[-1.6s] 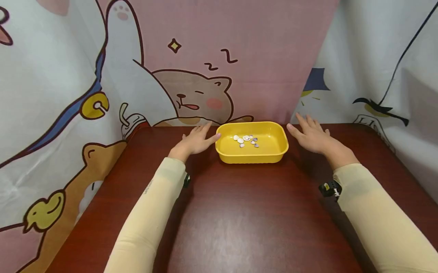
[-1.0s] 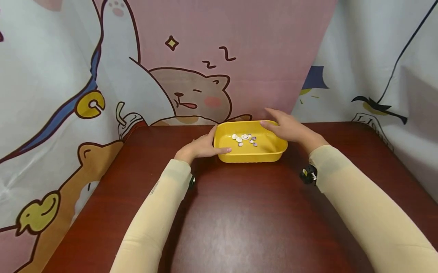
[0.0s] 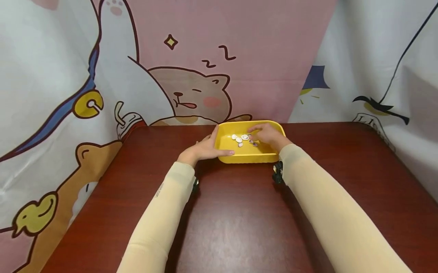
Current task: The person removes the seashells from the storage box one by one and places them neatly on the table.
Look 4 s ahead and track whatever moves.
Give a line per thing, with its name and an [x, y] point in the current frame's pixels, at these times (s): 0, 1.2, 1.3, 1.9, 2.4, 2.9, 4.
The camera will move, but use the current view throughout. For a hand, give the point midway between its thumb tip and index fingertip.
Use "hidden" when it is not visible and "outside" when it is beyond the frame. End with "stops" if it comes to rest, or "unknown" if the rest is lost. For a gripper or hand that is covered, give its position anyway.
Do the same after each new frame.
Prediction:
small white seashell: hidden [244, 139] [245, 138] [244, 124] [233, 136] [233, 145] [233, 168]
right hand: [253, 135] [250, 138] [251, 136] [249, 124] [240, 135] [236, 147] [239, 170]

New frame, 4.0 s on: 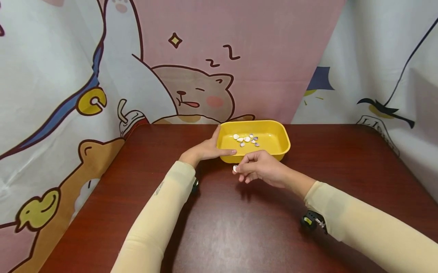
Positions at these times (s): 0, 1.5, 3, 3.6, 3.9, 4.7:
small white seashell: [235, 168] [231, 177] [227, 183] stops
right hand: [241, 171] [233, 182] [232, 184] [228, 180] [236, 149] [252, 141]

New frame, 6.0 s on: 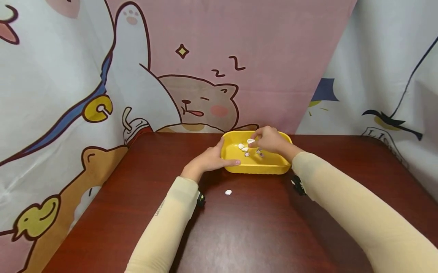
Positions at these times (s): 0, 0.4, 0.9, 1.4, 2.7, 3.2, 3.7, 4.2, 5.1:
large white seashell: [251, 141] [250, 143] [251, 147] [245, 160] [245, 164] [242, 175] [242, 189] [242, 191] [240, 193]
right hand: [255, 143] [255, 146] [254, 151] [250, 163] [246, 166] [245, 178] [244, 192] [243, 195] [243, 190]

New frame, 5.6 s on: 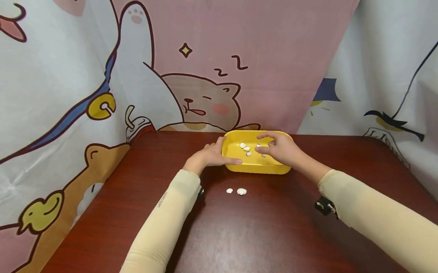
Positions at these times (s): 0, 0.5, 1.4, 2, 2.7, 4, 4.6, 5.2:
white seashell with purple inside: [262, 149] [262, 149] [262, 149] [263, 149] [262, 150] [256, 179] [256, 188] [260, 188]
right hand: [260, 146] [268, 145] [267, 150] [268, 151] [267, 149] [261, 183] [262, 191] [264, 189]

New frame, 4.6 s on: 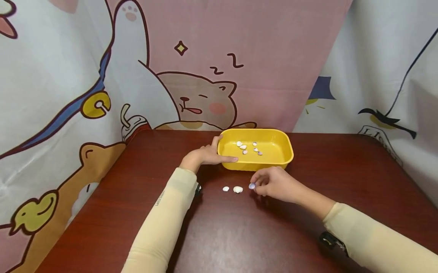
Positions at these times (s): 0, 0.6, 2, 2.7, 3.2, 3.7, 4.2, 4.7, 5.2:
right hand: [258, 189] [260, 187] [254, 182] [253, 182] [255, 184] [255, 190] [255, 191] [253, 193] [256, 164]

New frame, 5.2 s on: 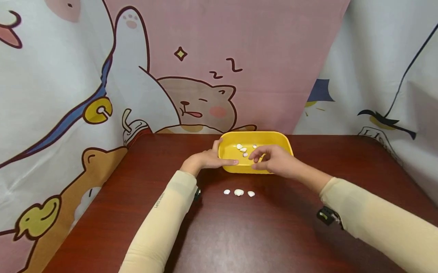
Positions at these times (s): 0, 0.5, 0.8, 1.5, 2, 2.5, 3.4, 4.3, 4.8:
medium white seashell: [243, 149] [243, 149] [243, 149] [243, 149] [243, 149] [243, 149] [246, 146] [261, 181] [262, 194]
right hand: [256, 166] [252, 143] [248, 149] [248, 150] [248, 152] [249, 153] [252, 150] [266, 184] [266, 198]

